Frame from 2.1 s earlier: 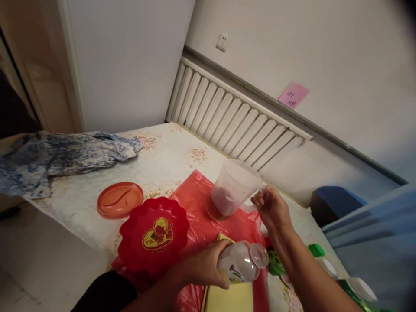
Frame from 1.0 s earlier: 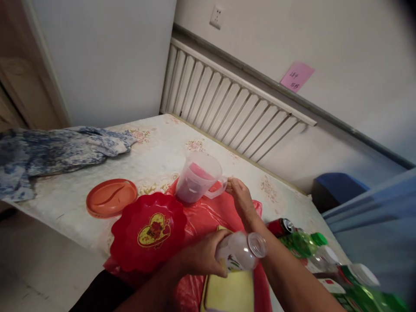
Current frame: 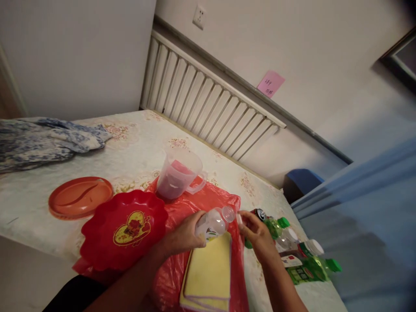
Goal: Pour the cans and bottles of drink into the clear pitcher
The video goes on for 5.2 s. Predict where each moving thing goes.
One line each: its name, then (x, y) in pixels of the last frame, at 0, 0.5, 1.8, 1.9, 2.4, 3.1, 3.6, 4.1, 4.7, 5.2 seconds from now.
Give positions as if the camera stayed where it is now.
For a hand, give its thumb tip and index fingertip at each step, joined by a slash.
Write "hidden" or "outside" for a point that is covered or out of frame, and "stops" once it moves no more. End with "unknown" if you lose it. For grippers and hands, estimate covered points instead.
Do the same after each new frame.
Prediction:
clear bottle with white and yellow label: (212, 224) (214, 226) (214, 229) (215, 229) (221, 234) (268, 255) (273, 258) stops
white bottle cap: (239, 219) (233, 216) (234, 218) (234, 218) (241, 221) (299, 249) (296, 254) stops
left hand: (204, 243)/(211, 216) (204, 245)/(211, 217) (203, 248)/(212, 220) (204, 247)/(212, 220) (212, 255)/(221, 224) (218, 246)/(220, 226) (217, 242)/(219, 226) (211, 228)/(212, 221) (212, 252)/(215, 234) (212, 252)/(214, 234)
right hand: (238, 224)/(238, 214) (231, 219)/(229, 209) (231, 225)/(229, 212) (231, 224)/(230, 212) (220, 249)/(224, 230) (269, 260)/(275, 250) (271, 257)/(279, 254) (275, 268)/(282, 269) (236, 288)/(232, 275) (235, 296)/(230, 282)

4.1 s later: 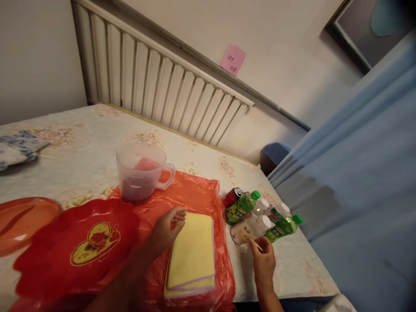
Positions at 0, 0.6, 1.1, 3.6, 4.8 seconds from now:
left hand: (184, 221)/(186, 213) (193, 241)/(195, 224) (193, 241)/(194, 223) (197, 225)/(198, 212) unknown
right hand: (252, 237)/(259, 236) (218, 267)/(213, 257) (218, 273)/(213, 263) (243, 265)/(237, 264) (246, 264)/(242, 266)

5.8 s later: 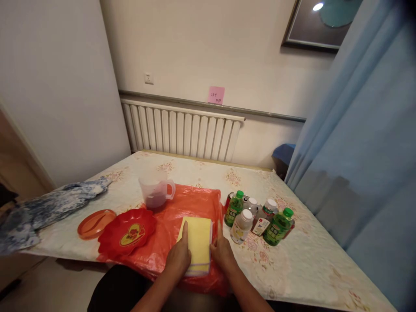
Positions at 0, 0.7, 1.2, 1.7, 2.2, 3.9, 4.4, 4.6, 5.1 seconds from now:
clear bottle with white and yellow label: (241, 226) (241, 226) (241, 226) (242, 226) (235, 233) (168, 172) (161, 170) (160, 172) (172, 179)
white bottle cap: (247, 214) (247, 214) (247, 214) (247, 214) (235, 220) (152, 241) (150, 235) (150, 233) (148, 227)
left hand: (185, 251)/(184, 223) (186, 253)/(187, 225) (188, 253)/(190, 225) (205, 250)/(211, 240) (233, 234)/(230, 209) (162, 241)/(164, 241) unknown
right hand: (214, 246)/(218, 221) (214, 249)/(218, 223) (219, 250)/(220, 229) (238, 230)/(249, 224) (230, 238)/(237, 228) (177, 167)/(170, 163) (164, 164)/(158, 165) (164, 165)/(159, 166) (174, 184)/(174, 177)

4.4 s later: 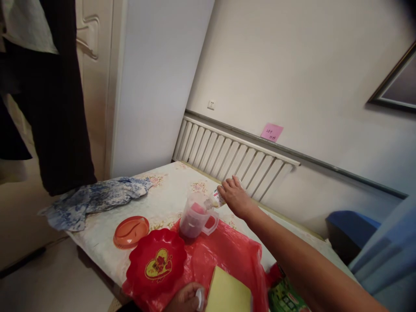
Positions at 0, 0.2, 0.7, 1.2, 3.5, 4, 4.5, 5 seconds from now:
clear bottle with white and yellow label: (220, 198) (217, 199) (224, 211) (237, 274) hidden (206, 202) stops
white bottle cap: (199, 289) (199, 285) (200, 275) (226, 254) hidden (210, 192) stops
small green tea bottle: (286, 298) (286, 298) (286, 298) (286, 298) (286, 298) (286, 298) (286, 298) (289, 285)
right hand: (225, 193)/(218, 191) (224, 194)/(217, 192) (226, 219)/(227, 210) (243, 291)/(238, 266) unknown

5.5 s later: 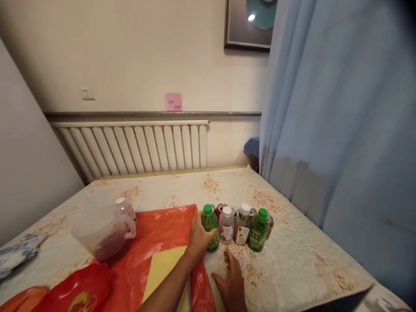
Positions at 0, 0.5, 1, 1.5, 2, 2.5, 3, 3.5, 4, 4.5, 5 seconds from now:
small green tea bottle: (210, 228) (201, 256) (169, 254) (136, 211) (124, 202) (116, 202) (116, 202) (140, 224) (155, 278) (163, 284) (167, 287)
green bottle cap: (207, 210) (193, 236) (110, 264) outside outside outside outside (82, 306) (96, 292) (108, 300) (115, 299)
left hand: (213, 228)/(206, 212) (200, 259)/(188, 229) (121, 260)/(128, 247) (120, 310)/(126, 297) outside/(123, 305) outside/(122, 304) outside/(123, 303) (95, 297)/(108, 282) (109, 290)/(115, 273) (121, 297)/(131, 277) (123, 302)/(137, 272)
right hand: (218, 271)/(226, 251) (201, 270)/(207, 247) (174, 265)/(169, 243) (149, 212)/(140, 202) (125, 198)/(122, 195) (112, 200)/(109, 199) (112, 201)/(109, 199) (147, 232)/(142, 225) (168, 291)/(156, 277) (174, 296)/(162, 278) (178, 307)/(166, 288)

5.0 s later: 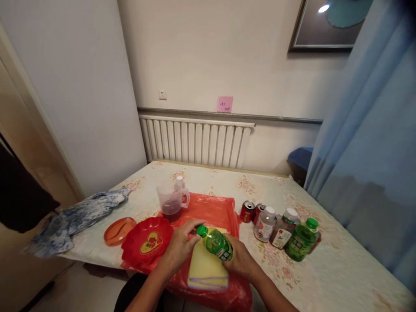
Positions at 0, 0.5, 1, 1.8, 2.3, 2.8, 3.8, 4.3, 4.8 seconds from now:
small green tea bottle: (219, 244) (220, 246) (219, 242) (197, 192) (188, 188) stops
green bottle cap: (200, 230) (203, 229) (204, 224) (198, 178) (189, 176) stops
clear bottle with red fruit label: (264, 224) (264, 224) (264, 224) (264, 224) (264, 224) (264, 224) (263, 222) (260, 221) (251, 220)
left hand: (198, 237)/(205, 223) (203, 231)/(205, 227) (202, 227)/(202, 216) (203, 226)/(204, 224) (202, 227)/(205, 225) (200, 220)/(202, 220) stops
right hand: (227, 261)/(218, 244) (228, 263)/(220, 245) (226, 259)/(218, 239) (196, 199)/(198, 192) (185, 194)/(189, 188) (197, 201)/(202, 193) (258, 228)/(266, 228) (252, 224)/(262, 225) (243, 224)/(251, 222)

